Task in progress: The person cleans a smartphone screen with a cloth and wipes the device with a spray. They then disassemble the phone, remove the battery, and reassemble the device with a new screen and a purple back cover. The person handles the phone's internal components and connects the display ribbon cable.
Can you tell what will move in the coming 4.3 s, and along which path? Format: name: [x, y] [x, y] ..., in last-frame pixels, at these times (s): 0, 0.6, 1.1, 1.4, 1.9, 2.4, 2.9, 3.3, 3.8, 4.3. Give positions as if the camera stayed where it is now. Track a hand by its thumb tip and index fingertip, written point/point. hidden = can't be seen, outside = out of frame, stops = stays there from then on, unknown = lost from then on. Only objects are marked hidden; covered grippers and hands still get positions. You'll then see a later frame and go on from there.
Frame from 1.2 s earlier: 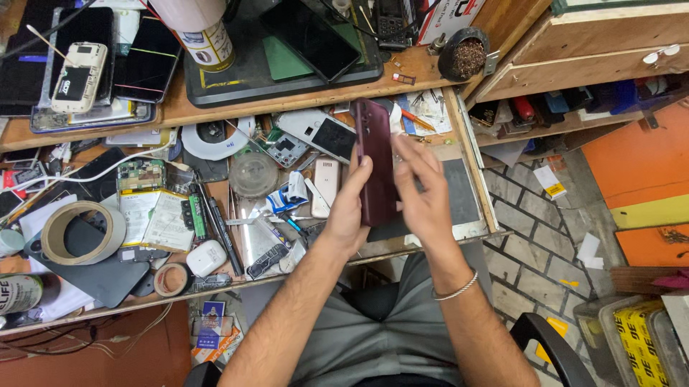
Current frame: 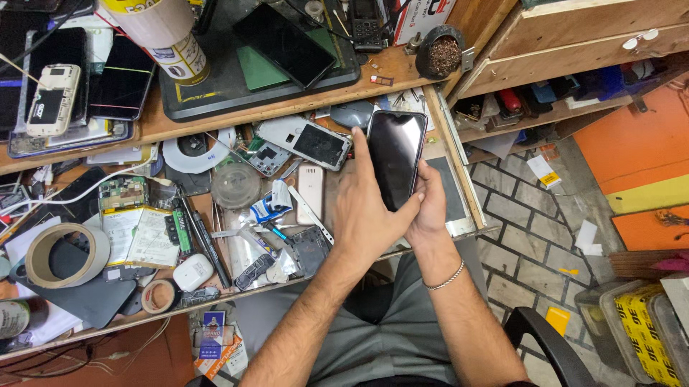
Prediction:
purple Samsung smartphone: [395, 158] [393, 171] [395, 172] [393, 171] [393, 170] [394, 172] [391, 171] [385, 165] [385, 180] [387, 184]
left hand: [418, 199]/[348, 130] [411, 235]/[362, 147] [408, 238]/[362, 150] [408, 238]/[362, 153] [409, 240]/[365, 152] [408, 240]/[364, 153] [405, 237]/[362, 152] [403, 232]/[352, 150] [403, 240]/[356, 167] [405, 240]/[360, 166]
right hand: [422, 162]/[394, 149] [426, 160]/[398, 151] [423, 161]/[394, 152] [423, 161]/[396, 154] [423, 161]/[397, 153] [423, 161]/[398, 152] [422, 161]/[393, 153] [416, 156]/[386, 150] [405, 171]/[406, 152] [423, 180]/[420, 166]

